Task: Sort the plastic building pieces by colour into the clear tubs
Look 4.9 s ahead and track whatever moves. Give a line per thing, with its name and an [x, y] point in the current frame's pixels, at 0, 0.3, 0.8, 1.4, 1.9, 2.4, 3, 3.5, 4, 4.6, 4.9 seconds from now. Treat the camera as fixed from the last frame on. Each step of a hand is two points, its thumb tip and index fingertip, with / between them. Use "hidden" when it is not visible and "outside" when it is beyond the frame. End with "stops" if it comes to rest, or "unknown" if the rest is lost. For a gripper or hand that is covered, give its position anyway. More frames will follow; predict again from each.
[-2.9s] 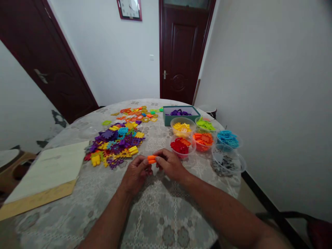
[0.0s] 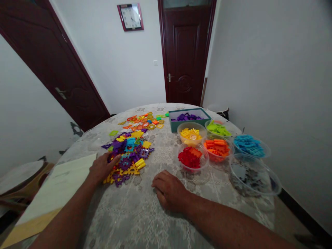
yellow ridged block: hidden hidden hidden hidden hidden hidden hidden [134, 207] [138, 205] [134, 193] [129, 187]
handful of yellow, purple, red and orange pieces: hidden [136, 171] [148, 175] [147, 184] [148, 183] [150, 184] [147, 184] stops
right hand: [158, 191]/[152, 190] [156, 193]/[149, 188] [153, 197]/[147, 186] [155, 193]/[150, 182] [155, 193]/[149, 183] [154, 193]/[149, 182] [144, 224]/[145, 220] [151, 210]/[145, 210] [160, 196]/[152, 202] [162, 191]/[154, 194] [163, 189]/[155, 192]

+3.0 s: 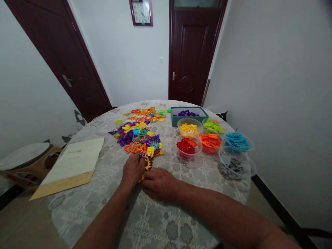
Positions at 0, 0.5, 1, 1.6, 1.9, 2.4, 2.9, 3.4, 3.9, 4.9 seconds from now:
yellow ridged block: hidden [141, 174] [144, 174] [141, 164] [136, 160] hidden hidden hidden hidden hidden
flat yellow toothed piece: [147, 164] hidden hidden hidden hidden hidden hidden hidden [162, 154] [162, 150]
lime green toothed frame: hidden hidden hidden hidden hidden hidden [137, 153] [149, 163] [153, 166] [154, 161]
grey toothed piece: hidden hidden hidden hidden hidden hidden [142, 151] [154, 160] [157, 166] [157, 163]
left hand: [143, 157]/[144, 158] [149, 176]/[147, 163] [151, 176]/[151, 164] [148, 164]/[148, 161] [144, 160]/[143, 156] unknown
right hand: [145, 191]/[146, 189] [151, 183]/[146, 182] [159, 173]/[153, 176] [161, 169]/[155, 171] [162, 168]/[155, 169] [162, 167]/[155, 169] [163, 162]/[157, 162] [167, 155]/[165, 148] [166, 155]/[162, 153] [170, 151]/[164, 149]

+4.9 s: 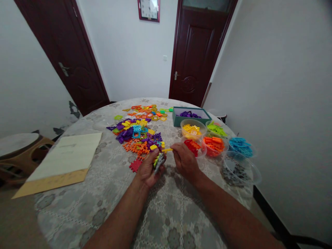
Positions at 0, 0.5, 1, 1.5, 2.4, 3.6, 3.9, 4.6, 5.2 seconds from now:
flat yellow toothed piece: [167, 150] [191, 126] hidden hidden hidden hidden hidden hidden hidden
purple toothed frame: [160, 149] [161, 146] [168, 154] [184, 121] hidden hidden hidden hidden hidden
lime green toothed frame: [156, 162] [158, 161] [164, 167] [163, 163] [160, 163] [164, 147] [164, 148] [178, 153] [216, 124]
grey toothed piece: [159, 163] [159, 167] [161, 176] [160, 173] [159, 171] [155, 167] stops
left hand: [159, 150]/[159, 151] [160, 149]/[160, 153] [169, 155]/[171, 157] [163, 150]/[168, 156] [155, 146]/[165, 152] [154, 146]/[163, 150] [155, 146]/[162, 150] [153, 145]/[162, 149] [157, 147]/[163, 150]
right hand: [175, 152]/[169, 149] [194, 128]/[194, 124] [171, 146]/[170, 146] [186, 120]/[186, 120] [164, 161]/[158, 159] [169, 150]/[169, 149] [168, 152]/[168, 150] [181, 149]/[180, 148] [222, 125]/[220, 121]

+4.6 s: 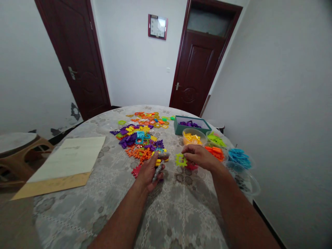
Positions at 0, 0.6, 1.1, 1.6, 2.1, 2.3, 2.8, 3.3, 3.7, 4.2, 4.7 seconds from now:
yellow ridged block: [158, 162] [160, 163] [160, 164] [163, 166] [160, 165] [160, 165] [161, 163] [163, 163] [165, 165] [170, 168] [168, 165]
lime green toothed frame: [181, 160] [217, 135] hidden hidden hidden hidden hidden hidden hidden hidden hidden
grey toothed piece: [163, 156] [166, 158] [165, 158] [169, 161] [178, 161] [183, 165] [237, 159] hidden hidden hidden hidden
grey toothed piece: [158, 172] [159, 173] [158, 175] [161, 177] [160, 175] [161, 175] [161, 173] [165, 172] [167, 174] [172, 175] [215, 165]
left hand: [158, 152]/[165, 157] [162, 153]/[167, 157] [163, 154]/[167, 156] [165, 155]/[169, 159] [160, 154]/[167, 158] [162, 158]/[166, 158] [161, 156]/[167, 157] [161, 156]/[166, 157] [165, 156]/[167, 158] [172, 167]/[170, 162] [170, 165]/[168, 158]
right hand: [185, 157]/[183, 156] [223, 136]/[221, 133] [215, 140]/[210, 136] [173, 160]/[171, 158] [183, 160]/[183, 159] [188, 164]/[188, 163] [243, 160]/[241, 158] [238, 167]/[232, 164] [175, 179]/[167, 171] [181, 175]/[173, 171] [224, 171]/[216, 164]

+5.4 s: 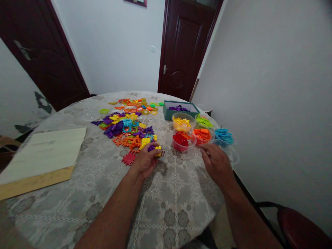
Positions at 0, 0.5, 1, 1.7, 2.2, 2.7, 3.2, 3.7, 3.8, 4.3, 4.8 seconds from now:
yellow ridged block: [158, 150] [160, 150] [161, 151] [164, 153] [178, 122] hidden hidden hidden hidden hidden hidden
small purple block: [151, 149] [152, 148] [153, 149] [152, 151] [150, 148] [150, 151] [163, 142] hidden hidden hidden hidden
left hand: [162, 150]/[158, 144] [163, 150]/[159, 144] [162, 152]/[159, 144] [165, 153]/[162, 146] [161, 149]/[159, 144] [144, 138]/[154, 141] [139, 138]/[151, 140] [127, 139]/[138, 139] [123, 139]/[135, 139] [118, 137]/[121, 137] [147, 180]/[133, 154]
right hand: [203, 151]/[199, 148] [175, 156]/[172, 145] [228, 148]/[225, 142] [164, 158]/[159, 151] [180, 125]/[177, 122] [156, 147]/[150, 142] [166, 142]/[162, 142] [163, 133]/[159, 132] [156, 145]/[152, 144] [158, 152]/[153, 150] [159, 154]/[155, 148]

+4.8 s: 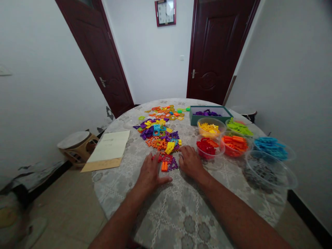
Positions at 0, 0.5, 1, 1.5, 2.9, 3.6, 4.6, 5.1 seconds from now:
handful of yellow, purple, red and orange pieces: [169, 158] [170, 154] [168, 156] [167, 156] [166, 154] [172, 153] [160, 152] [160, 152]
left hand: [170, 179]/[160, 154] [175, 165]/[167, 148] [175, 168]/[167, 149] [174, 167]/[166, 148] [171, 162]/[169, 151] [173, 154]/[172, 145] [160, 143]/[158, 139] [161, 146]/[162, 141]
right hand: [182, 158]/[178, 151] [180, 151]/[178, 143] [175, 147]/[176, 144] [172, 149]/[172, 146] [169, 148]/[170, 148] [176, 144]/[176, 143] [166, 151]/[166, 142] [167, 150]/[166, 141]

